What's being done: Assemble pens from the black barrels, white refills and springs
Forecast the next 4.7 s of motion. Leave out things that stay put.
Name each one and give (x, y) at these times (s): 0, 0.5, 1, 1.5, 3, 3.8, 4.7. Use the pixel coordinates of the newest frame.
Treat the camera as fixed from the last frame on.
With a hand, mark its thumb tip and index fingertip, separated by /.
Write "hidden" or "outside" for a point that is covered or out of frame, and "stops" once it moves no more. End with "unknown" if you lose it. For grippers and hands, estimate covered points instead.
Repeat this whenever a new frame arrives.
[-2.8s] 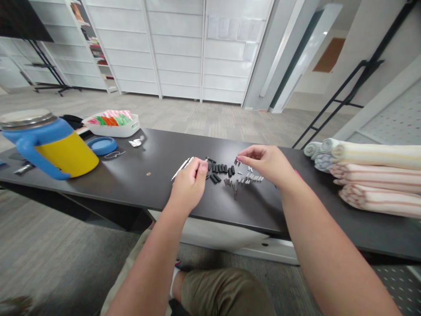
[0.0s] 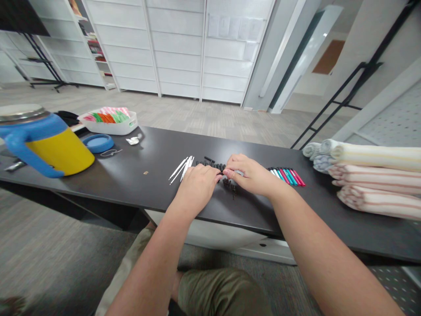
red pen with black grip: (221, 176) (219, 175) (219, 177) (218, 176) (190, 164) (200, 160) (203, 160)
left hand: (220, 177)/(219, 176) (218, 175)/(217, 172) (218, 178)/(217, 177) (215, 177)/(215, 177) (186, 153)/(186, 157) (192, 155)/(190, 158) (194, 156)/(192, 158)
right hand: (226, 173)/(229, 180) (236, 156)/(236, 161) (224, 175)/(230, 184) (223, 177)/(227, 183) (229, 162)/(230, 163) (225, 167)/(225, 165) (225, 163)/(224, 163)

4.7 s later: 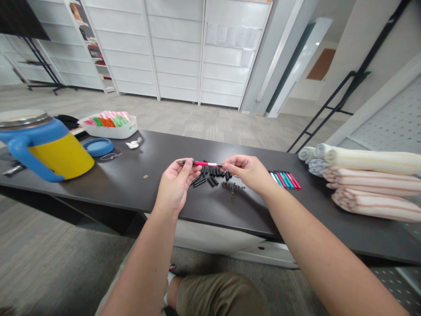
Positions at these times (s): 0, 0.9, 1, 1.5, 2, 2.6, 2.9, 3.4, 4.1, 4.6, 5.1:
right hand: (224, 167)/(222, 167) (225, 169)/(226, 178) (224, 168)/(225, 178) (223, 171)/(226, 177) (223, 171)/(223, 181) (223, 172)/(224, 179) (223, 171)/(223, 181) (224, 171)/(226, 184) (227, 173)/(224, 186) (225, 185)/(223, 194) (225, 187)/(221, 195)

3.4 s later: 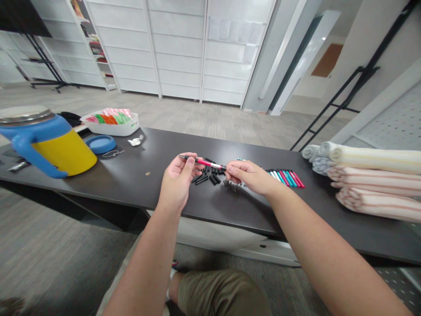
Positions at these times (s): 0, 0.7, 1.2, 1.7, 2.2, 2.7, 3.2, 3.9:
red pen with black grip: (204, 162) (204, 163) (205, 168) (205, 169) (205, 169) (184, 159) (143, 165) (120, 167)
left hand: (196, 158)/(195, 157) (194, 159)/(194, 156) (196, 162)/(197, 161) (197, 161)/(198, 161) (198, 161)/(198, 161) (172, 155)/(173, 154) (137, 171)/(143, 171) (115, 173)/(118, 173)
right hand: (227, 168)/(229, 181) (229, 171)/(227, 183) (228, 183)/(225, 192) (227, 185)/(223, 193) (227, 185)/(223, 193) (228, 181)/(224, 188) (230, 177)/(225, 185) (230, 179)/(228, 186)

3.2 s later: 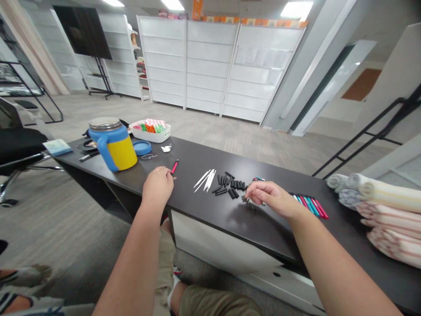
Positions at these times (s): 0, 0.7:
red pen with black grip: (174, 169) (156, 168)
left hand: (169, 174)/(173, 174) (153, 172)/(153, 173)

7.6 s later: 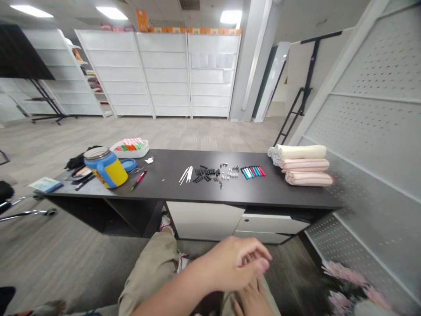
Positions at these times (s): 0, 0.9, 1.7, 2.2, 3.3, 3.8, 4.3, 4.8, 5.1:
teal pen barrel: (244, 174) (244, 174) (241, 174) (220, 181) (214, 183) (214, 182) (213, 182) (208, 177) (197, 177)
right hand: (237, 301)/(225, 276) (247, 230)/(242, 227) (245, 178)/(248, 180) (224, 183)/(225, 184) (233, 176)/(234, 176) (230, 175)/(230, 177) (229, 175)/(230, 176) (229, 178)/(229, 178) (228, 179)/(228, 179)

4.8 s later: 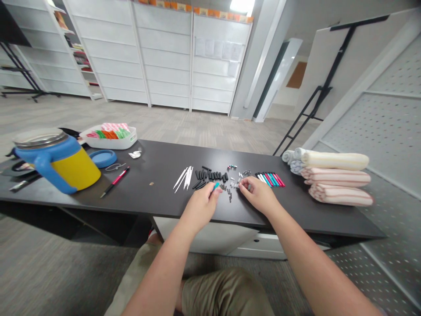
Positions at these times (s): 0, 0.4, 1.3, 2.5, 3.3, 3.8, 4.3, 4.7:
teal pen barrel: (216, 186) (201, 185) hidden (190, 183) (174, 183) stops
left hand: (218, 189)/(220, 195) (201, 175)/(208, 179) unknown
right hand: (241, 187)/(240, 187) (240, 188)/(240, 188) (195, 183)/(194, 182) (195, 183)/(193, 184) (197, 179)/(200, 182) (197, 178)/(202, 184) stops

